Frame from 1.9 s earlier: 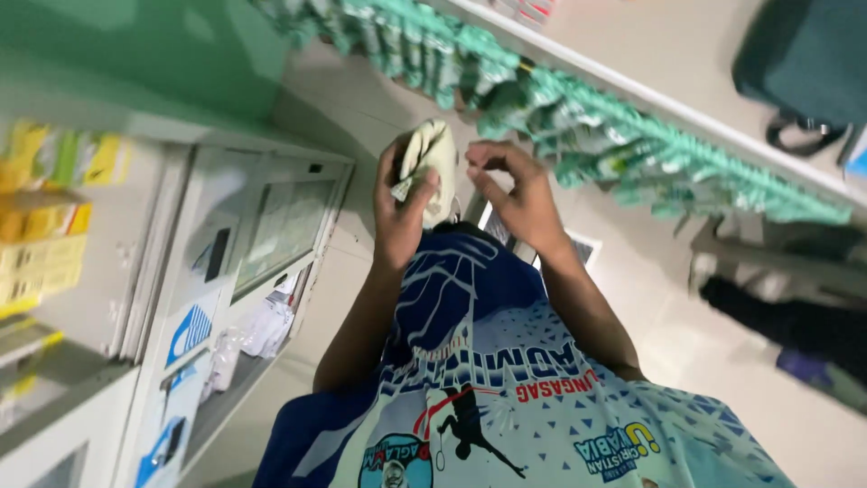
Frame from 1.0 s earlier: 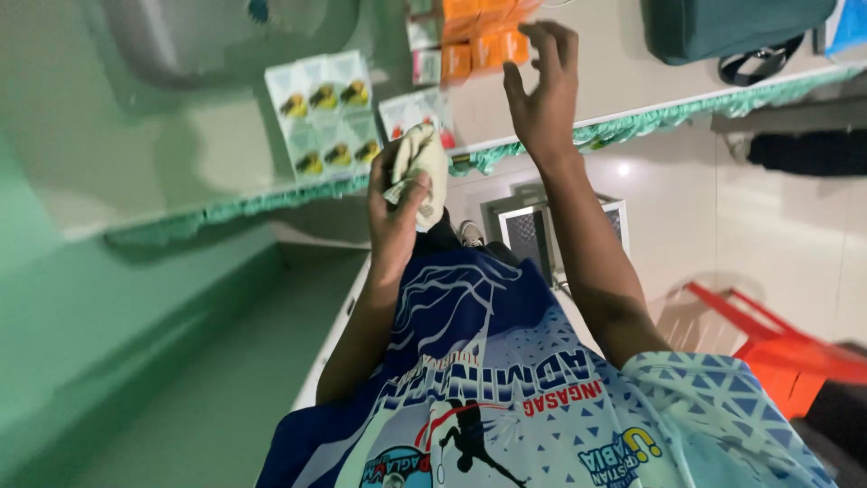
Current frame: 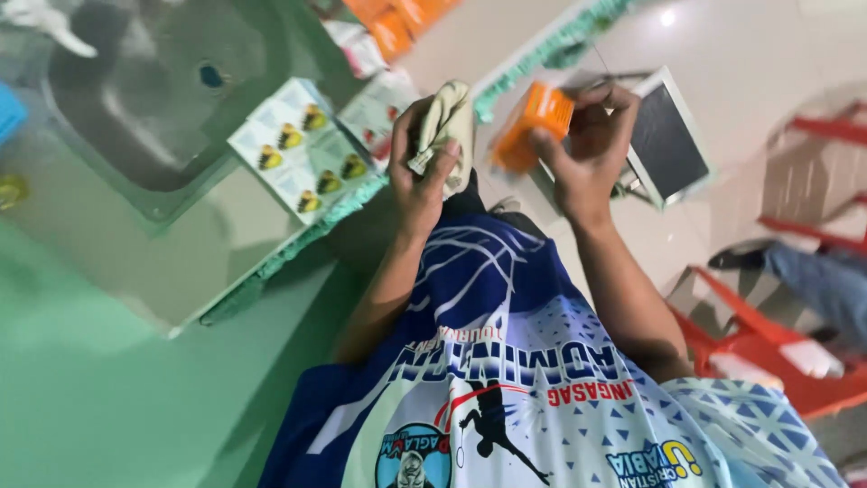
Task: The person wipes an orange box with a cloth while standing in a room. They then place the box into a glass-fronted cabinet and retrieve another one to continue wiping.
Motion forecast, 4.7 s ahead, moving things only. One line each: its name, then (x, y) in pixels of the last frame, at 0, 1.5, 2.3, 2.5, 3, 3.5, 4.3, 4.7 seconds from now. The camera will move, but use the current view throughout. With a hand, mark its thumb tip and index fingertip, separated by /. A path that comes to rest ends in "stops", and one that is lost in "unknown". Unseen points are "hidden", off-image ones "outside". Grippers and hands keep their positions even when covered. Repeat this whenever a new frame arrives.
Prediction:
cream cloth: (446, 133) (614, 445) outside outside outside outside outside outside
orange medicine box: (532, 127) (661, 470) outside outside outside outside outside outside
left hand: (455, 149)/(435, 104) (615, 470)/(628, 431) outside/(654, 476) outside outside outside outside outside
right hand: (538, 137)/(584, 99) (658, 461)/(676, 464) outside outside outside outside outside outside

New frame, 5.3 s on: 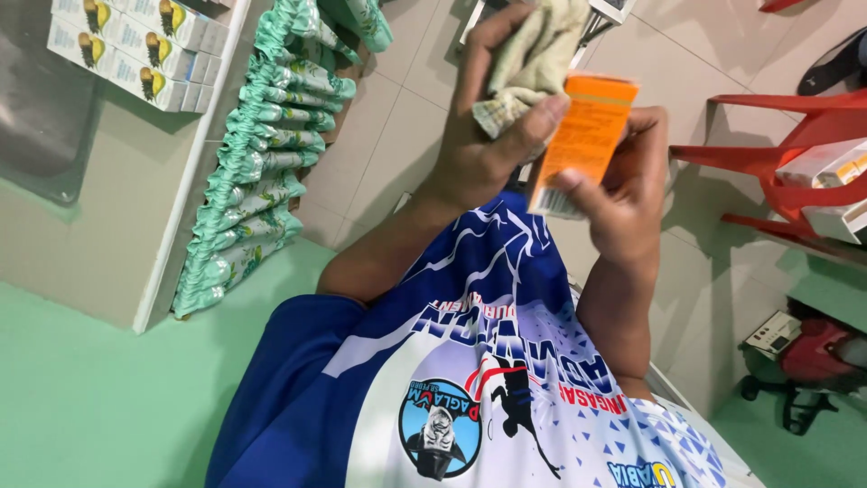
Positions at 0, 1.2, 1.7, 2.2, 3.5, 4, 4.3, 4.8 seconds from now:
cream cloth: (532, 65) (637, 164) (637, 168) (629, 153) (608, 123) (613, 130) (621, 142) (648, 173)
orange medicine box: (583, 144) (676, 166) (690, 176) (680, 157) (640, 144) (647, 156) (651, 169) (676, 198)
left hand: (553, 117)/(530, 15) (663, 214)/(661, 125) (654, 214)/(650, 128) (649, 196)/(639, 109) (633, 161)/(619, 83) (638, 170)/(626, 93) (644, 182)/(635, 107) (665, 216)/(664, 136)
right hand: (566, 173)/(608, 129) (682, 178)/(692, 166) (699, 193)/(704, 183) (691, 168)/(695, 163) (644, 156)/(658, 150) (645, 168)/(660, 164) (649, 182)/(664, 177) (672, 212)/(691, 204)

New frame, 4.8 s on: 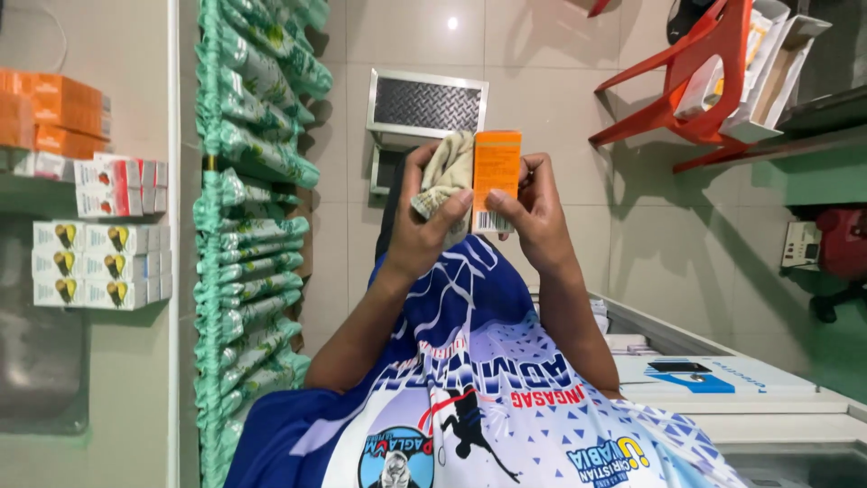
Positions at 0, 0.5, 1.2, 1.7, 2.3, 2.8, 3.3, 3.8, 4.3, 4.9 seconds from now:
orange medicine box: (496, 179) (497, 181) (495, 196) (494, 214) (499, 202) (508, 199) (504, 188) (502, 189) (508, 196) (501, 194)
left hand: (471, 196)/(446, 145) (475, 198)/(451, 147) (467, 196)/(445, 146) (460, 202)/(437, 143) (459, 210)/(436, 150) (469, 208)/(449, 150) (468, 210)/(449, 152) (462, 211)/(442, 153) stops
right hand: (494, 190)/(515, 178) (498, 190)/(518, 178) (492, 212)/(517, 193) (481, 247)/(516, 209) (494, 221)/(516, 194) (501, 211)/(522, 187) (495, 200)/(517, 184) (492, 204)/(517, 187) (501, 210)/(522, 186) (494, 208)/(517, 187)

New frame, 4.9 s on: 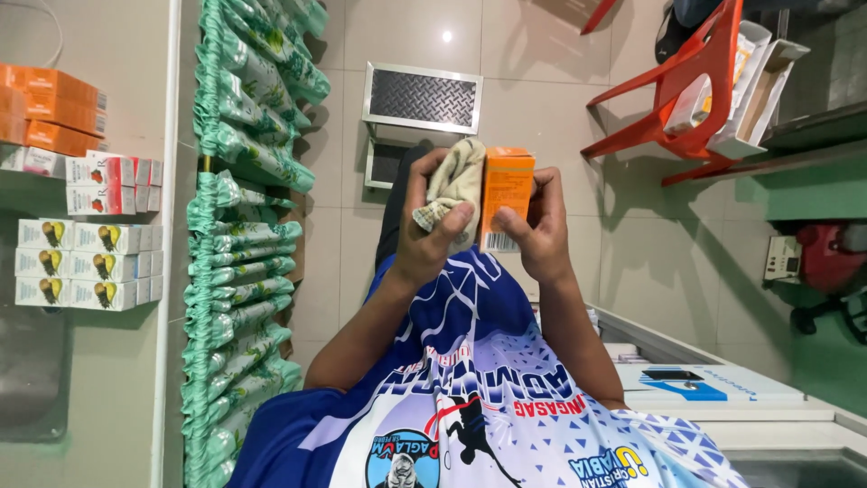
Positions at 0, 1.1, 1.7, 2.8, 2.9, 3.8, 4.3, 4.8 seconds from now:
orange medicine box: (507, 198) (512, 200) (495, 211) (509, 203) stops
right hand: (501, 211)/(522, 192) (502, 214)/(526, 194) (489, 225)/(519, 209) (501, 216)/(531, 202) stops

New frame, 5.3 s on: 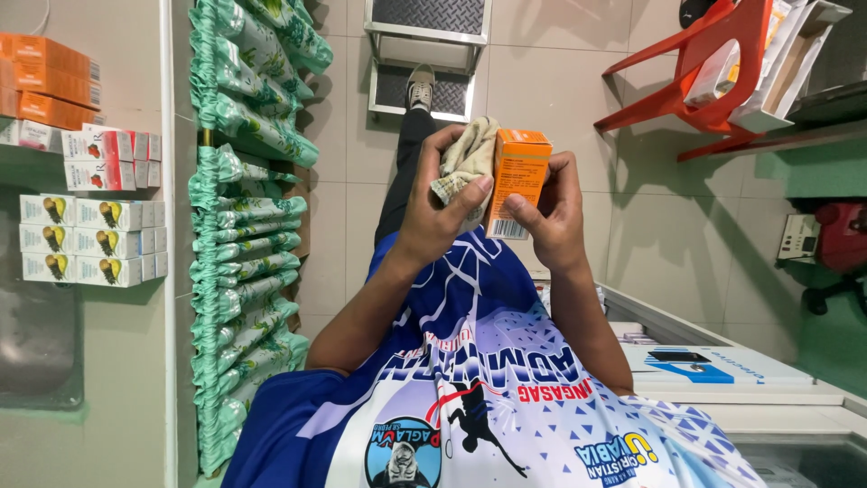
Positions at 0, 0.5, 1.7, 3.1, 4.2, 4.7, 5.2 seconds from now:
left hand: (493, 183)/(469, 129) (496, 183)/(473, 130) (493, 179)/(470, 129) (485, 192)/(464, 134) (489, 202)/(468, 143) (477, 182)/(458, 132) (497, 199)/(469, 142)
right hand: (507, 200)/(535, 180) (507, 199)/(534, 177) (508, 198)/(536, 179) (513, 189)/(542, 179) (546, 176)/(545, 156) (505, 198)/(499, 185) (523, 173)/(510, 179)

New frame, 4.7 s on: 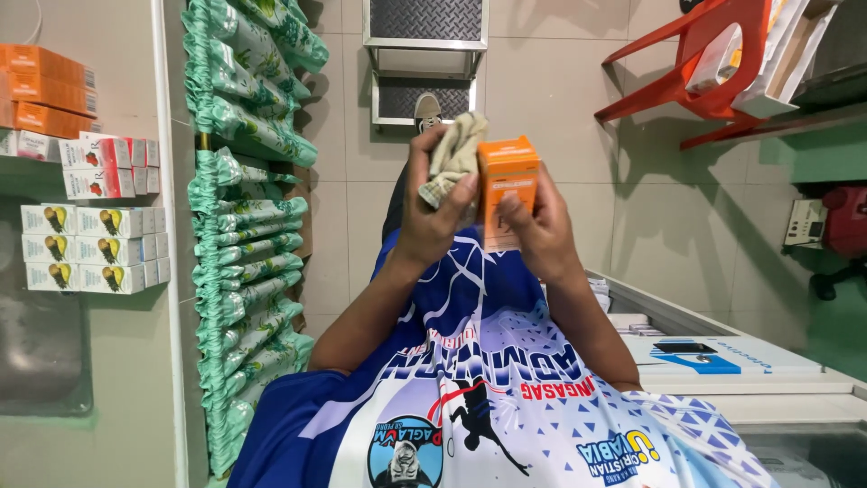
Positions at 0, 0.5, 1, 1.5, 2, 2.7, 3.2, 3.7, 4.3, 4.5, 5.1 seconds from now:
cream cloth: (452, 160) (468, 168) (464, 175) (480, 175) (470, 167) (468, 169) (459, 171) (462, 170) (470, 173) (471, 167) (467, 166)
orange medicine box: (508, 188) (523, 173) (520, 170) (537, 159) (528, 179) (528, 184) (513, 187) (518, 176) stops
left hand: (473, 180)/(454, 129) (495, 196)/(465, 139) (489, 204)/(463, 145) (500, 205)/(480, 149) (494, 189)/(475, 138) (492, 190)/(475, 139) (482, 197)/(458, 139) (483, 195)/(462, 140) (492, 201)/(470, 142) (490, 192)/(471, 138) (492, 194)/(471, 137)
right hand: (503, 196)/(497, 182) (520, 169)/(508, 175) (556, 154)/(516, 174) (534, 156)/(522, 157) (539, 173)/(519, 175) (551, 179)/(523, 181) (528, 178)/(504, 188) (559, 167)/(513, 173) (532, 169)/(509, 152) stops

